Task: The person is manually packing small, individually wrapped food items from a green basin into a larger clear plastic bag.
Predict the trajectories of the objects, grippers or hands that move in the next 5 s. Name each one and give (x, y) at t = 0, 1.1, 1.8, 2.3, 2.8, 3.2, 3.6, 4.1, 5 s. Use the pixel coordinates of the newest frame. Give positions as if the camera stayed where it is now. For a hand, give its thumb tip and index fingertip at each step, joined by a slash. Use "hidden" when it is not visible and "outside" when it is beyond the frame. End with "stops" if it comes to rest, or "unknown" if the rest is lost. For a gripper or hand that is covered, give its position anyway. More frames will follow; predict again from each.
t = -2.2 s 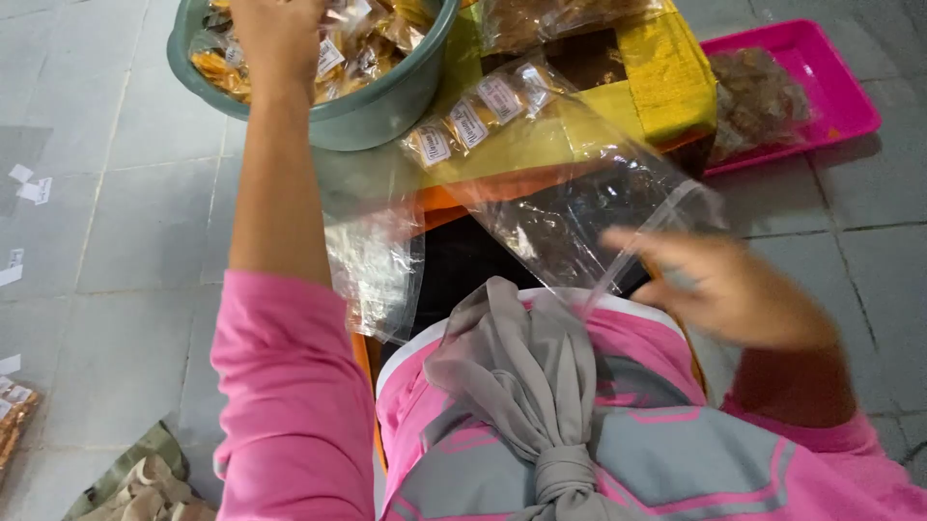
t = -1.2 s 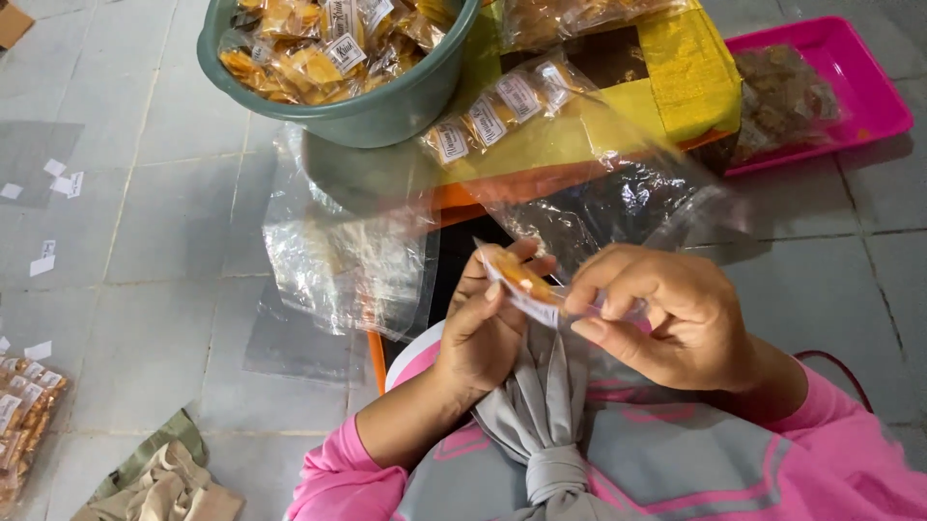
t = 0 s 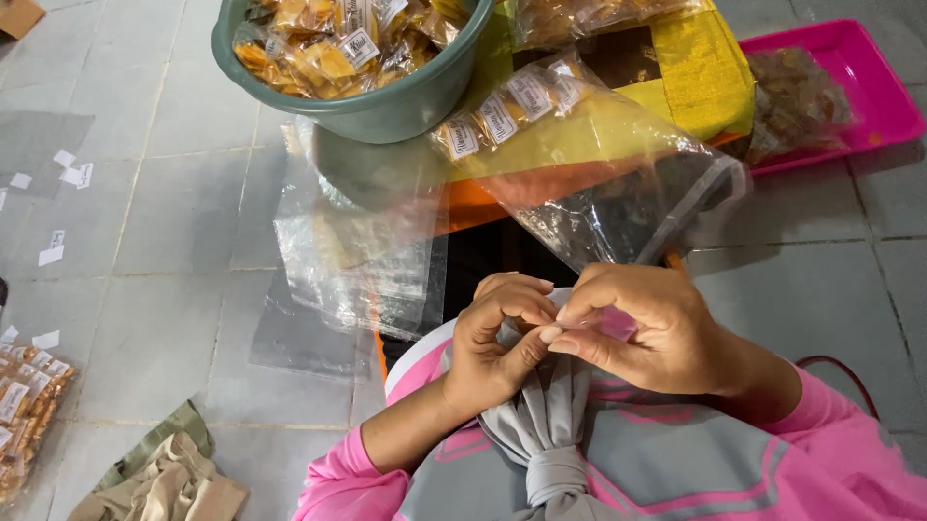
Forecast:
small labeled yellow snack packet: (543, 321) (540, 330) (525, 341) (520, 358) (528, 353) (543, 327) (536, 316) (542, 318) (537, 309)
left hand: (561, 326)/(546, 322) (565, 335)/(554, 331) (549, 345)/(540, 339) (548, 363)/(535, 355) (547, 360)/(540, 352) (548, 332)/(544, 330) (524, 315)/(527, 310) (550, 311)/(542, 308) (569, 317)/(552, 294)
right hand: (555, 338)/(560, 327) (550, 335)/(546, 329) (535, 352)/(534, 342) (525, 366)/(527, 360) (532, 363)/(534, 357) (560, 345)/(571, 326) (550, 325)/(548, 281) (551, 288)/(537, 289) (539, 305)/(559, 300)

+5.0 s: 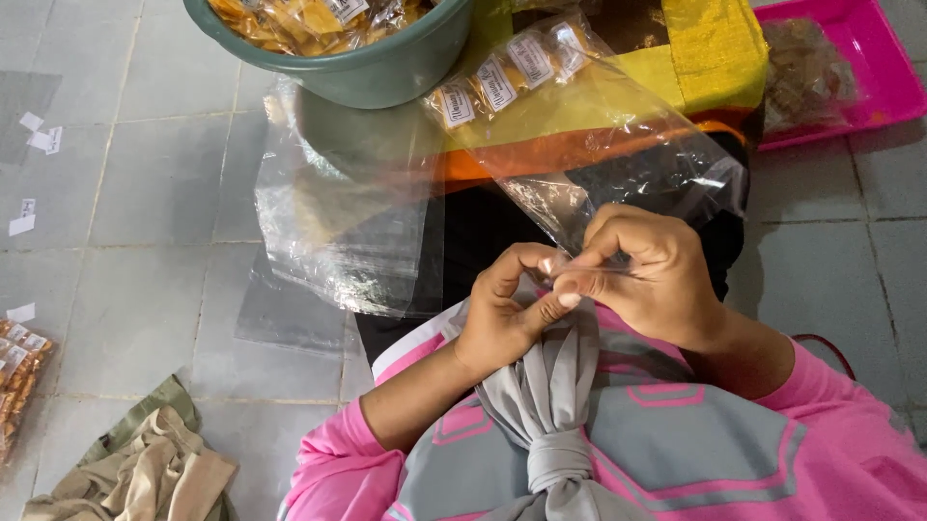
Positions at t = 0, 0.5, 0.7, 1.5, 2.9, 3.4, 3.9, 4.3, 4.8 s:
small labeled yellow snack packet: (550, 287) (553, 287) (549, 287) (536, 232) (528, 245) (505, 225) (553, 244) (542, 251) (547, 211)
left hand: (583, 295)/(565, 270) (548, 275)/(556, 286) (542, 263)/(551, 275) (525, 242)/(532, 218) (530, 251)/(534, 227) (505, 242)/(490, 217) (530, 266)/(513, 220) (526, 250)/(523, 240) (536, 261)/(524, 253)
right hand: (554, 283)/(576, 277) (567, 243)/(563, 245) (564, 249)/(567, 243) (624, 239)/(657, 223) (623, 278)/(588, 251) (643, 241)/(666, 140) (600, 241)/(596, 238) (577, 252)/(573, 241) (591, 241)/(597, 244)

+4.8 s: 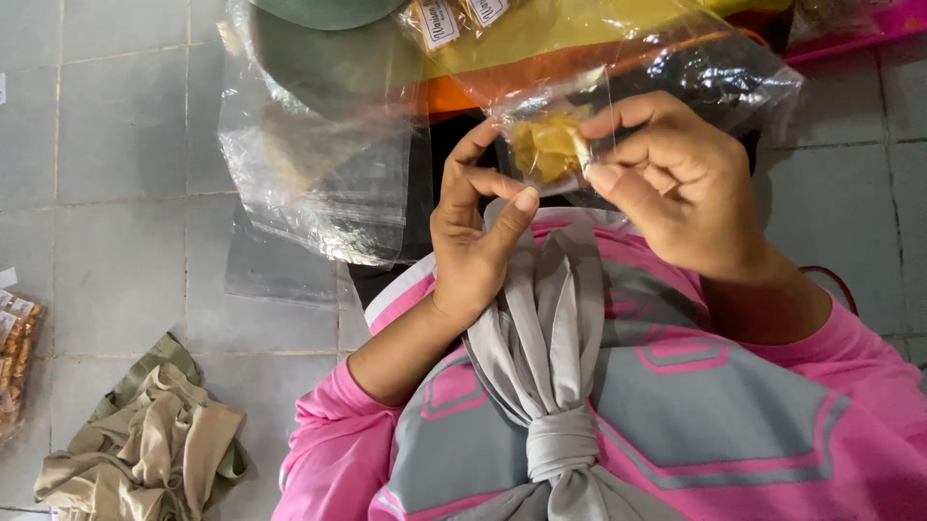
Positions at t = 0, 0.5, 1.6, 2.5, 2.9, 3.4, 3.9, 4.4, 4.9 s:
small labeled yellow snack packet: (547, 148) (542, 179) (728, 193) outside outside outside stops
large clear plastic bag: (608, 65) (608, 65) (641, 69) (621, 57) (639, 62) (659, 56) (669, 52) (669, 61) (676, 82)
left hand: (533, 204)/(518, 195) (501, 181)/(477, 157) (665, 290)/(666, 243) (659, 286)/(668, 179) (662, 289)/(674, 184) (650, 291)/(685, 206) outside outside unknown
right hand: (600, 178)/(608, 182) (591, 221)/(609, 197) (743, 219)/(745, 168) (590, 10)/outside outside (568, 53)/(600, 30) (732, 201)/(709, 159) (694, 221)/(673, 171) (842, 406)/(753, 283)

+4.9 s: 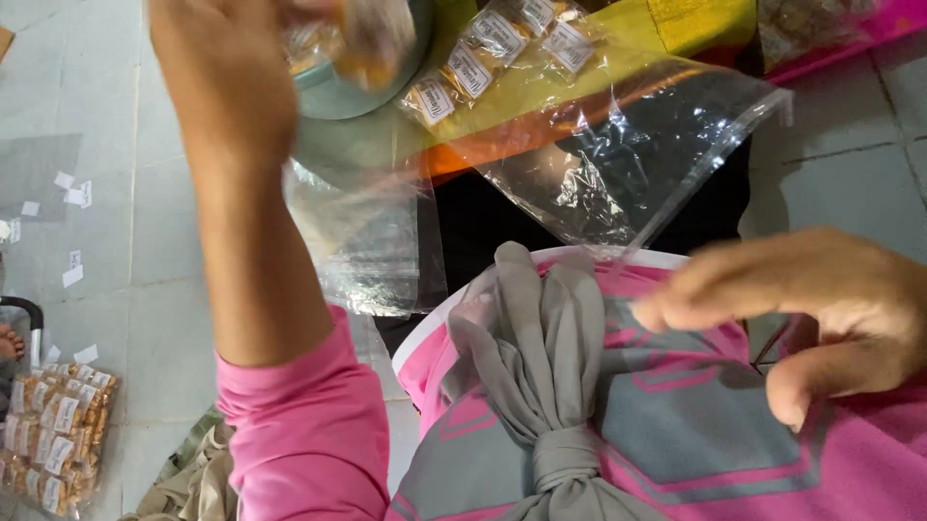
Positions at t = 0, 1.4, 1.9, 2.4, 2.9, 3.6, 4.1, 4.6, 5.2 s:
small labeled yellow snack packet: hidden (556, 306) (545, 321) (544, 284) (532, 289) (525, 299) (515, 258) (514, 252) (504, 201)
right hand: (778, 412)/(681, 301) (552, 290)/(583, 255) (578, 248)/(592, 242) (636, 231)/(637, 227) (649, 226)/(628, 232) (631, 253)/(613, 223) (590, 229)/(575, 161) (580, 196)/(567, 196) (580, 218)/(577, 218)

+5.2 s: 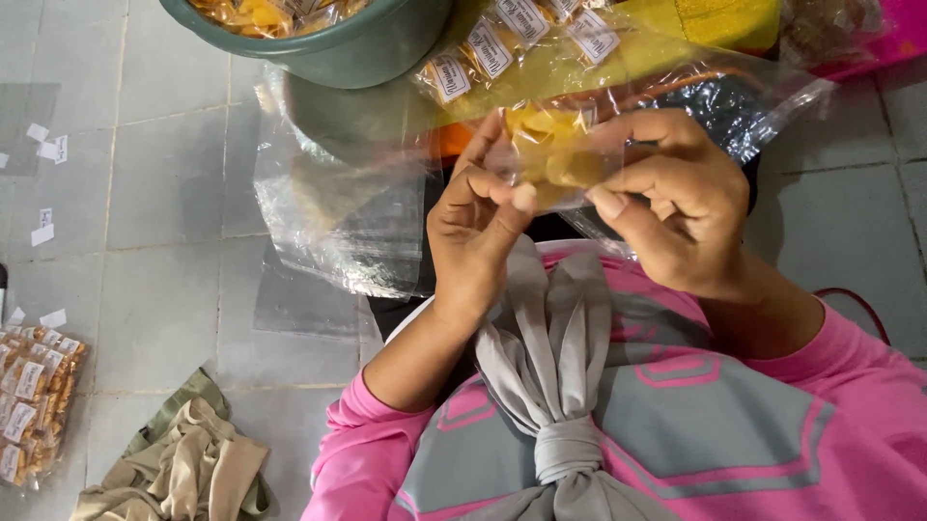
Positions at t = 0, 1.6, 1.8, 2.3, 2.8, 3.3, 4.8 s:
small labeled yellow snack packet: (555, 148) (814, 186) (678, 194) (552, 56) (549, 47) (543, 54) (543, 54)
left hand: (529, 202)/(509, 217) (614, 264)/(618, 214) (657, 302)/(668, 250) (643, 302)/(649, 209) (644, 304)/(650, 213) (401, 99)/(371, 44) (204, 24)/outside
right hand: (603, 196)/(600, 195) (865, 205)/(892, 160) (717, 199)/(708, 173) (569, 66)/(568, 63) (535, 91)/(558, 53) (652, 204)/(646, 162) (682, 235)/(658, 186)

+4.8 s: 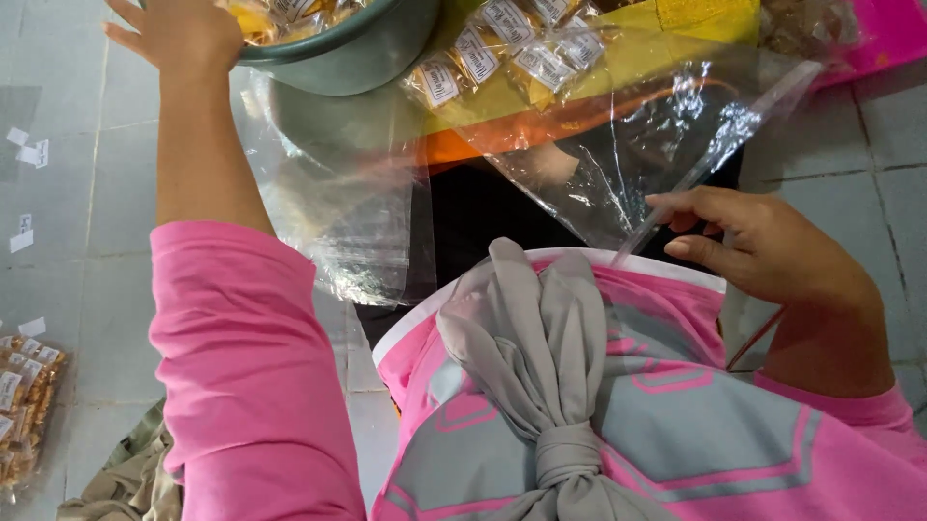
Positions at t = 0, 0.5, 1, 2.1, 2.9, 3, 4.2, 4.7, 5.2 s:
small labeled yellow snack packet: hidden hidden (377, 50) (570, 272) (573, 275) (568, 273) (523, 191) (525, 197) (538, 205)
right hand: (678, 254)/(655, 205) (678, 255)/(656, 212) (803, 311)/(731, 214) (602, 198)/(599, 231) (587, 201)/(611, 203) (596, 190)/(621, 186) (664, 227)/(619, 212) (659, 251)/(610, 219) (630, 250)/(619, 226)

